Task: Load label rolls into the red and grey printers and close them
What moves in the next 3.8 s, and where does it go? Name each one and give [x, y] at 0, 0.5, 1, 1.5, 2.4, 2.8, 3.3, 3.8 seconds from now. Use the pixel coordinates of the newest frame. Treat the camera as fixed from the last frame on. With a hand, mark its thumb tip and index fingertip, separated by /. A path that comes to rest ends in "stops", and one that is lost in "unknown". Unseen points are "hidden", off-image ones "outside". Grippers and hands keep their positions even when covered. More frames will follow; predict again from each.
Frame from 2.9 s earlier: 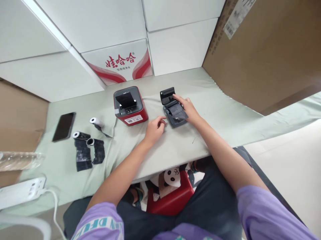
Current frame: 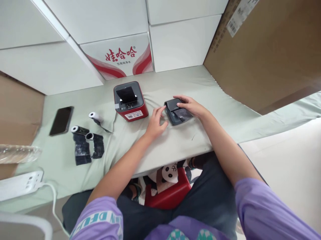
black label roll: [183, 114] [180, 116] [181, 115] [180, 117] [181, 113] [181, 113] [179, 104] [181, 106]
left hand: [166, 122]/[166, 107] [170, 109]/[168, 100] [167, 107]/[169, 97] [167, 106]/[168, 97] [172, 109]/[172, 97] [172, 110]/[170, 96] [166, 108]/[166, 104] [114, 101]/[118, 100]
right hand: [176, 105]/[172, 98] [180, 103]/[178, 97] [181, 100]/[176, 96] [181, 102]/[176, 94] [180, 105]/[180, 90] [183, 104]/[185, 94] [169, 118]/[185, 97] [174, 111]/[188, 96]

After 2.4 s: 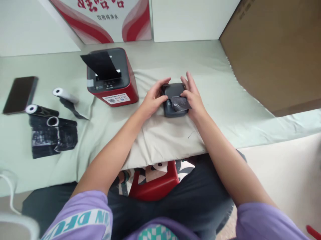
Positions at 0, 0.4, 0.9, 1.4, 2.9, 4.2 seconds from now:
grey portable printer: [176, 99] [176, 100] [173, 97] [175, 96] [173, 92] [136, 108]
red label printer: [113, 78] [113, 78] [113, 78] [115, 83] [119, 79] [123, 79]
black label roll: [180, 103] [180, 102] [179, 89] [181, 92] [182, 89] hidden
black label roll: [102, 65] [102, 65] [102, 65] [102, 65] [102, 65] [118, 70]
left hand: [169, 96]/[171, 79] [169, 98]/[168, 78] [160, 95]/[161, 89] [85, 74]/[93, 73] [100, 81]/[94, 81] [93, 77]/[95, 74]
right hand: [181, 92]/[183, 71] [184, 91]/[189, 78] [164, 108]/[188, 81] [170, 99]/[193, 80] [177, 98]/[186, 83] [119, 73]/[122, 75]

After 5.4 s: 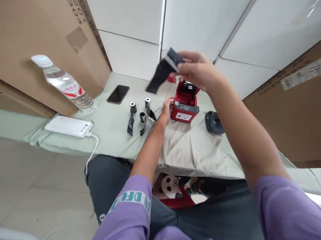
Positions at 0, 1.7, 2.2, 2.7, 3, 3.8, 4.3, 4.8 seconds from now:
black label roll: [169, 65] [160, 105] stops
black label roll: [133, 109] [129, 106] [169, 93] [213, 72] [194, 103] [209, 100] stops
right hand: [176, 65]/[172, 60] [129, 105]/[127, 104] [162, 76]/[157, 81] [195, 71]/[191, 69] [189, 99]/[187, 95] [200, 78]/[195, 76] [196, 87]/[189, 81] [194, 86]/[191, 86]

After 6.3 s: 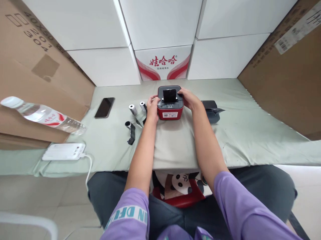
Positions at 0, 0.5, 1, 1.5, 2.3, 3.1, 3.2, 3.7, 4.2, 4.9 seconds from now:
grey portable printer: [211, 111] [211, 111] [211, 111] [210, 112] [216, 113] [230, 108] [234, 110] stops
black label roll: [216, 110] [216, 110] [216, 110] [213, 113] [211, 117] [209, 101] [209, 101] [206, 112] [206, 112] [216, 96]
left hand: [160, 96]/[157, 97] [159, 97]/[157, 98] [178, 110]/[177, 110] [193, 127]/[199, 109] [194, 126]/[197, 111] stops

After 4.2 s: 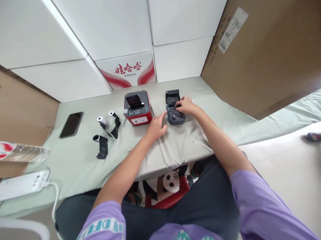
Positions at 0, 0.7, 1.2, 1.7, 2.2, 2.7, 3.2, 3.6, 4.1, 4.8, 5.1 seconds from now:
black label roll: [176, 111] [174, 97] [166, 111] [167, 118] [164, 124] [163, 131] [35, 104] [78, 124] [82, 126] [82, 123] [85, 124]
left hand: [164, 126]/[168, 112] [164, 125]/[167, 112] [163, 122]/[158, 105] [163, 121]/[161, 112] [163, 118]/[158, 117] [159, 124]/[160, 123] [51, 107]/[43, 101] [71, 127]/[70, 120] [77, 125]/[75, 119] [77, 125]/[76, 119] [80, 126]/[79, 119]
right hand: [175, 110]/[174, 108] [176, 88]/[178, 89] [169, 99]/[166, 101] [173, 117]/[167, 109] [165, 122]/[165, 120] [164, 123]/[162, 122] [161, 138]/[156, 133] stops

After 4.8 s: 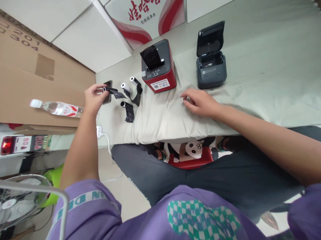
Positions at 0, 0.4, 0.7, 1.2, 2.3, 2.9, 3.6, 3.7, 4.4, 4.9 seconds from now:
black label roll: [111, 91] [114, 92] [119, 94] stops
black label roll with wide hollow core: [127, 109] [127, 109] [127, 109] [129, 105] [133, 83] [208, 47] [212, 51] [214, 54] [212, 56] [213, 59]
left hand: [108, 92]/[106, 86] [110, 93]/[108, 87] [119, 96]/[117, 90] [126, 106]/[128, 99] [150, 85]/[157, 72] [206, 54]/[206, 42] [209, 59]/[210, 51] [211, 59]/[212, 53] [212, 58]/[212, 56] [210, 65]/[213, 62]

